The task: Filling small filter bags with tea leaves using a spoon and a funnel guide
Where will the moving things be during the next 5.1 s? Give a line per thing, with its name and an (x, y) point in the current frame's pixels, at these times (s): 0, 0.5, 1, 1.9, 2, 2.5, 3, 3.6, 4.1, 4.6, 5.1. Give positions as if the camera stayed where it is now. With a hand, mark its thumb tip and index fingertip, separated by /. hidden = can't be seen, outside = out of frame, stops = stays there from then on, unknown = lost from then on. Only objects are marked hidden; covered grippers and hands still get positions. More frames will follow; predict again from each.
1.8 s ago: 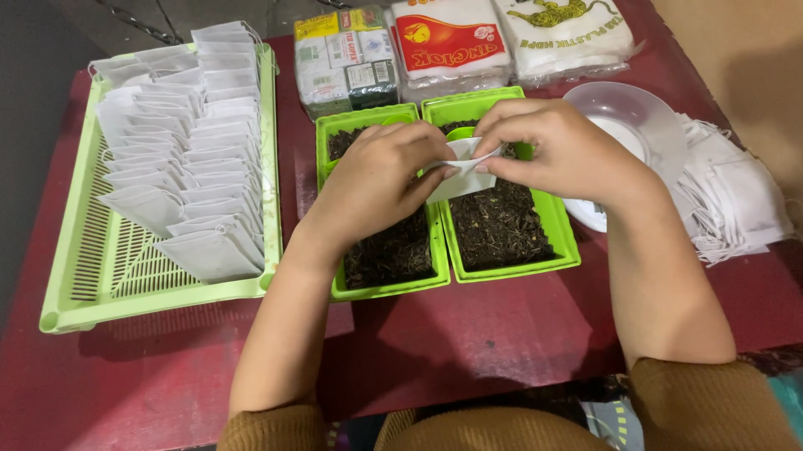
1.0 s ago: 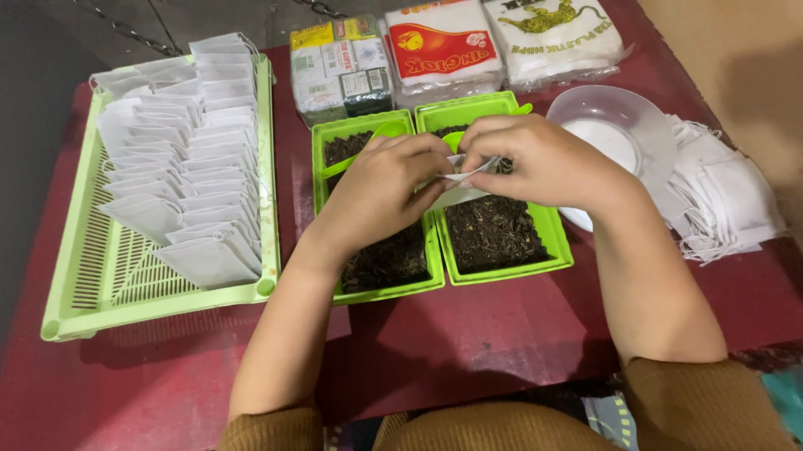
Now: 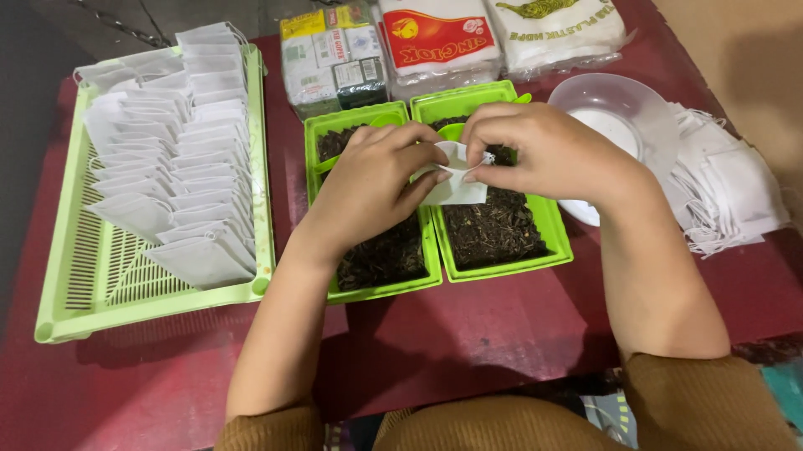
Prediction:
small white filter bag: (454, 175) (453, 171) (450, 178) (447, 181) (445, 182) (454, 182) (436, 177) (438, 175) (444, 183) (449, 181) (450, 177)
left hand: (436, 179)/(439, 168) (437, 178)/(439, 166) (433, 179)/(437, 167) (430, 184)/(429, 178) (431, 184)/(433, 179) (426, 185)/(434, 178) (429, 199)/(445, 161) (450, 199)/(442, 172) (432, 191)/(434, 177) (432, 182)/(429, 172) (436, 183)/(432, 177)
right hand: (474, 174)/(478, 168) (477, 170)/(477, 169) (477, 172)/(478, 169) (478, 175)/(473, 176) (478, 177)/(469, 174) (483, 183)/(478, 179) (469, 177)/(460, 172) (465, 178)/(464, 176) (470, 177)/(470, 178) (478, 175)/(478, 168) (475, 176)/(472, 174)

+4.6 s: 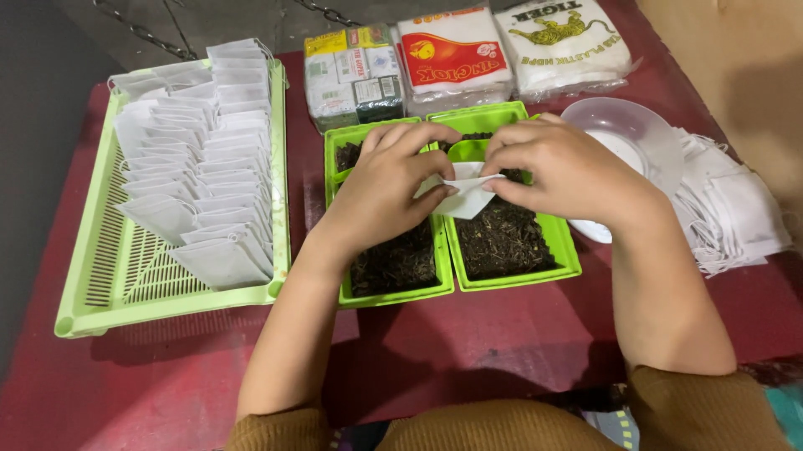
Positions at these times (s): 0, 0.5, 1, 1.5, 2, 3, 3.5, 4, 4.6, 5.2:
small white filter bag: (464, 192) (465, 188) (465, 180) (460, 193) (459, 200) (456, 209) (460, 213) (462, 209) (468, 207) (471, 201)
left hand: (448, 193)/(445, 183) (451, 193)/(448, 187) (447, 189)/(452, 177) (448, 183)/(445, 178) (451, 184)/(445, 182) (457, 186)/(449, 179) (467, 194)/(452, 182) (465, 193)/(454, 186) (467, 185)/(463, 184) (459, 200)/(467, 187)
right hand: (493, 187)/(492, 181) (489, 188)/(487, 186) (493, 182)/(494, 179) (491, 183)/(493, 178) (487, 184)/(490, 179) (493, 193)/(487, 191) (492, 197)/(490, 197) (500, 202)/(486, 197) (497, 208)/(484, 201) (494, 198)/(494, 189)

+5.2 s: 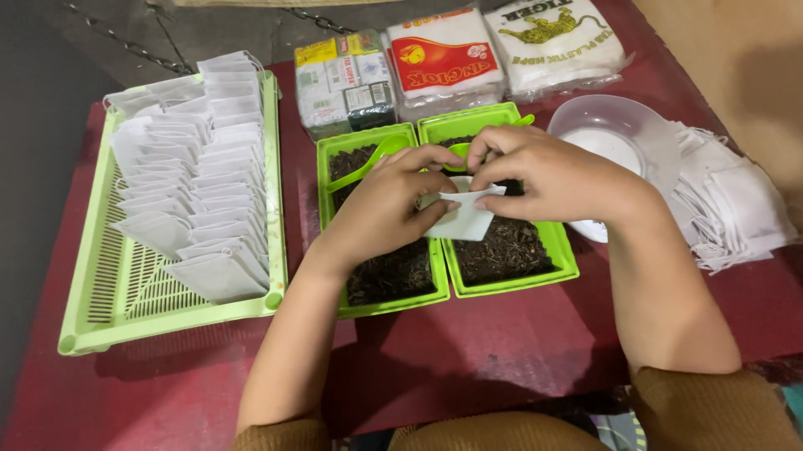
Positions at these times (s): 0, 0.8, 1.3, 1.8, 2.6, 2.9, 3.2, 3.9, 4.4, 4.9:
small white filter bag: (462, 210) (458, 202) (458, 194) (456, 203) (457, 208) (459, 194) (461, 196) (463, 200) stops
left hand: (450, 210)/(456, 197) (447, 211)/(447, 199) (446, 202)/(453, 192) (446, 203)/(449, 193) (448, 201)/(451, 192) (450, 208)/(451, 196) (449, 207)/(450, 200) (448, 209)/(453, 198) (449, 202)/(450, 196) (445, 193)/(447, 186)

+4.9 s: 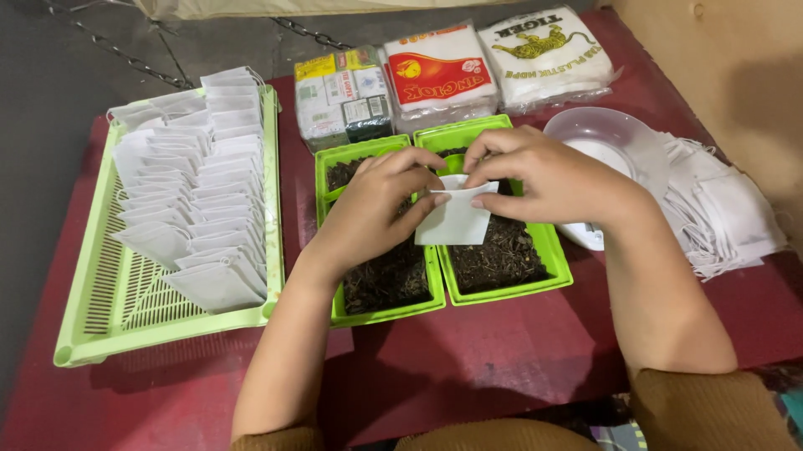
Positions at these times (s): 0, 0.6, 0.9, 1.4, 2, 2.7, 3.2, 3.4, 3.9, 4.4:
small white filter bag: (455, 212) (455, 214) (453, 208) (427, 179) (418, 204) (420, 217) (420, 212) (422, 212) (420, 214) (447, 246)
green plastic spoon: (460, 160) (460, 160) (460, 160) (460, 160) (460, 160) (490, 142) (464, 151) (454, 153) (467, 180) (507, 213)
left hand: (439, 202)/(441, 195) (438, 206)/(440, 201) (438, 201)/(437, 192) (450, 206)/(414, 113) (430, 227)/(446, 160) (433, 241)/(448, 182) (434, 236)/(447, 178) (436, 236)/(448, 178) (433, 243)/(449, 181) (449, 276)/(481, 211)
right hand: (478, 205)/(474, 196) (474, 207)/(475, 202) (480, 202)/(479, 199) (440, 203)/(433, 190) (505, 162)/(492, 143) (504, 142)/(503, 130) (473, 160)/(468, 136) (464, 162)/(460, 150) (482, 183)/(475, 184) (523, 221)/(505, 222)

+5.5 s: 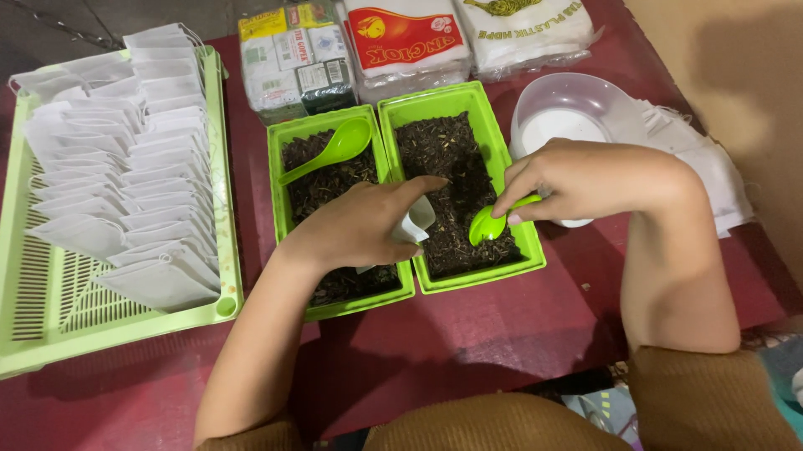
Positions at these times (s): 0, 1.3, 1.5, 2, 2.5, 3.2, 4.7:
small white filter bag: (410, 223) (412, 211) (414, 209) (409, 214) (394, 217) (371, 187) (383, 194)
green plastic spoon: (497, 218) (493, 208) (497, 193) (467, 167) (439, 182) (445, 121) (484, 174)
left hand: (417, 254)/(445, 185) (425, 246)/(439, 158) (422, 242)/(438, 147) (427, 243)/(435, 130) (430, 237)/(430, 120) (402, 208)/(391, 102) (408, 224)/(410, 123)
right hand: (514, 217)/(495, 221) (501, 174)/(494, 192) (511, 148)/(503, 175) (498, 124)/(481, 142) (474, 212)/(456, 194) (458, 115)/(453, 109) (494, 138)/(492, 151)

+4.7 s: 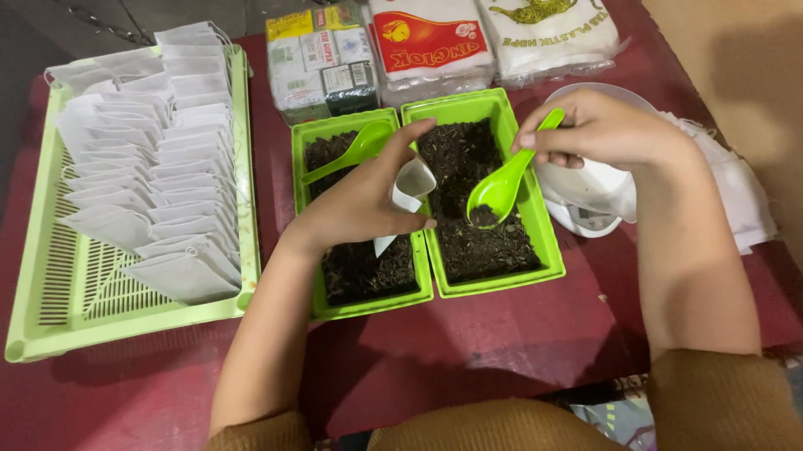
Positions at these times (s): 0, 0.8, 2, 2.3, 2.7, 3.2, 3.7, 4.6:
small white filter bag: (406, 195) (392, 189) (516, 115) (486, 121) (406, 155) (419, 174) (426, 181) (428, 191)
green plastic spoon: (507, 179) (465, 125) (491, 92) (497, 85) (497, 85) (482, 123) (505, 195) (516, 204)
left hand: (430, 226)/(437, 126) (429, 211)/(414, 89) (496, 144)/(502, 123) (478, 119)/(474, 110) (402, 151)/(384, 86) (408, 165)/(415, 155) (411, 174)/(404, 171) (407, 183)/(409, 180)
right hand: (519, 144)/(515, 157) (512, 116)/(505, 108) (506, 134)/(493, 95) (493, 139)/(487, 122) (500, 124)/(474, 95) (503, 114)/(490, 99) (529, 192)/(507, 176) (517, 170)/(510, 173)

